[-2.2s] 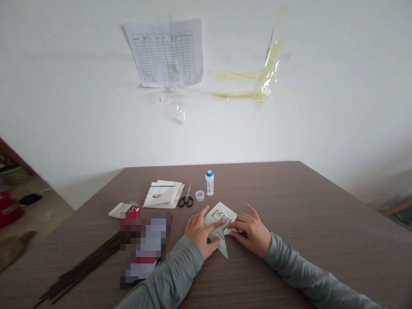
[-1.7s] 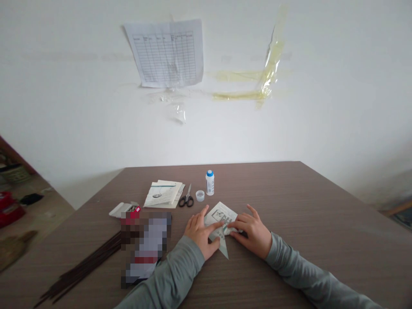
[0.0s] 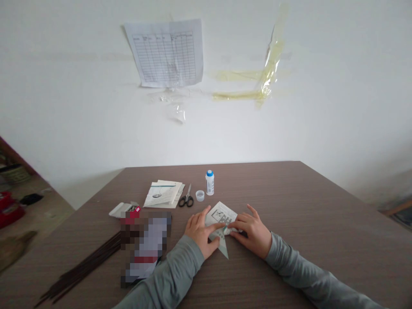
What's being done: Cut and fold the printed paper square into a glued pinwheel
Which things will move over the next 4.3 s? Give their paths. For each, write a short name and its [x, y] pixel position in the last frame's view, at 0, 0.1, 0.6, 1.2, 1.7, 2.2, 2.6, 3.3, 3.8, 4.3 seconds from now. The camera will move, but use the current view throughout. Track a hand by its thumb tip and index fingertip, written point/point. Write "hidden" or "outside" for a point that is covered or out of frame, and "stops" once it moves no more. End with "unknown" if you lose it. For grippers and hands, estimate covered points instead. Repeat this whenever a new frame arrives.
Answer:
left hand: [214, 238]/[221, 225] [214, 239]/[220, 225] [212, 236]/[217, 218] [206, 227]/[211, 218] [210, 225]/[212, 212] [212, 235]/[217, 218] [213, 235]/[219, 222] [212, 236]/[217, 221] [214, 236]/[216, 218] [215, 237]/[215, 219]
right hand: [231, 231]/[224, 231] [230, 231]/[224, 231] [230, 230]/[224, 231] [240, 221]/[229, 221] [236, 227]/[226, 227] [233, 227]/[222, 222] stops

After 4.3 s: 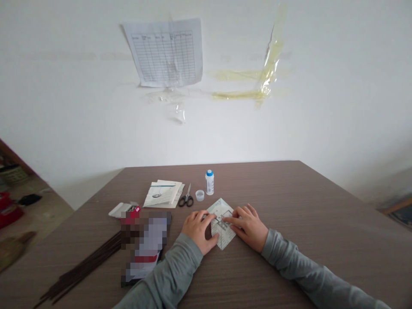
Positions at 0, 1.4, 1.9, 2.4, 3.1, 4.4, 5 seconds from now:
white glue bottle with blue top: [210, 183] [207, 183] [209, 184] [228, 186] [232, 191] [239, 195] [228, 203]
left hand: [215, 236]/[215, 218] [205, 237]/[206, 217] [204, 237]/[206, 217] [207, 238]/[208, 217] [208, 237]/[208, 216] [211, 235]/[209, 216] [215, 237]/[213, 217]
right hand: [232, 225]/[218, 222] [217, 192]/[202, 187] [218, 192]/[202, 187] [237, 195]/[222, 188] [241, 198]/[224, 191] [228, 199]/[229, 196] [219, 212]/[224, 212]

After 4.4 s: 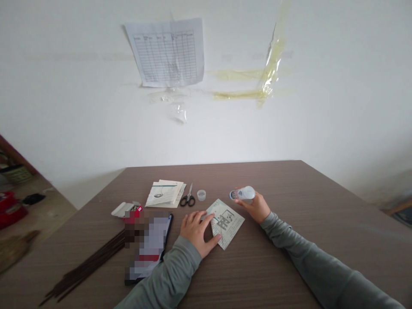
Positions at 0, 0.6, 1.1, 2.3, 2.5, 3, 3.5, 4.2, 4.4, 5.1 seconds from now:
white glue bottle with blue top: [243, 194] [232, 202] [228, 206] [228, 205] [229, 205] [227, 206] [232, 203] [239, 199] [239, 198] [238, 192]
right hand: [231, 198]/[233, 195] [222, 211]/[227, 210] [220, 215]/[226, 215] stops

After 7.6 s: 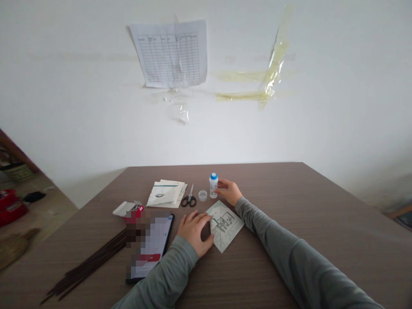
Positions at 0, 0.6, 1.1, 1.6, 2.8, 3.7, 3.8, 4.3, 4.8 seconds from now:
right hand: [210, 192]/[212, 183] [216, 191]/[217, 181] [230, 221]/[230, 215] [227, 246]/[227, 237] [234, 236]/[224, 234] [230, 226]/[224, 222] [229, 225]/[226, 222] [229, 222]/[223, 227] [227, 226]/[223, 225]

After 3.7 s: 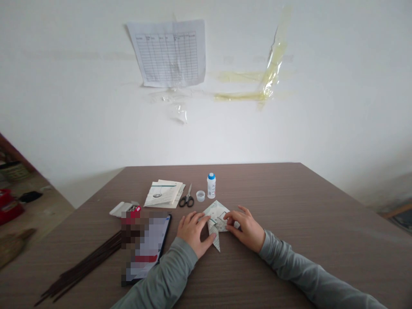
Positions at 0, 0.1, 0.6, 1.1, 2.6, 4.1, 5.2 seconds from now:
left hand: [209, 234]/[209, 218] [209, 234]/[209, 218] [208, 235]/[210, 216] [209, 236]/[211, 217] [210, 236]/[217, 223] [210, 236]/[217, 220] [211, 236]/[217, 219]

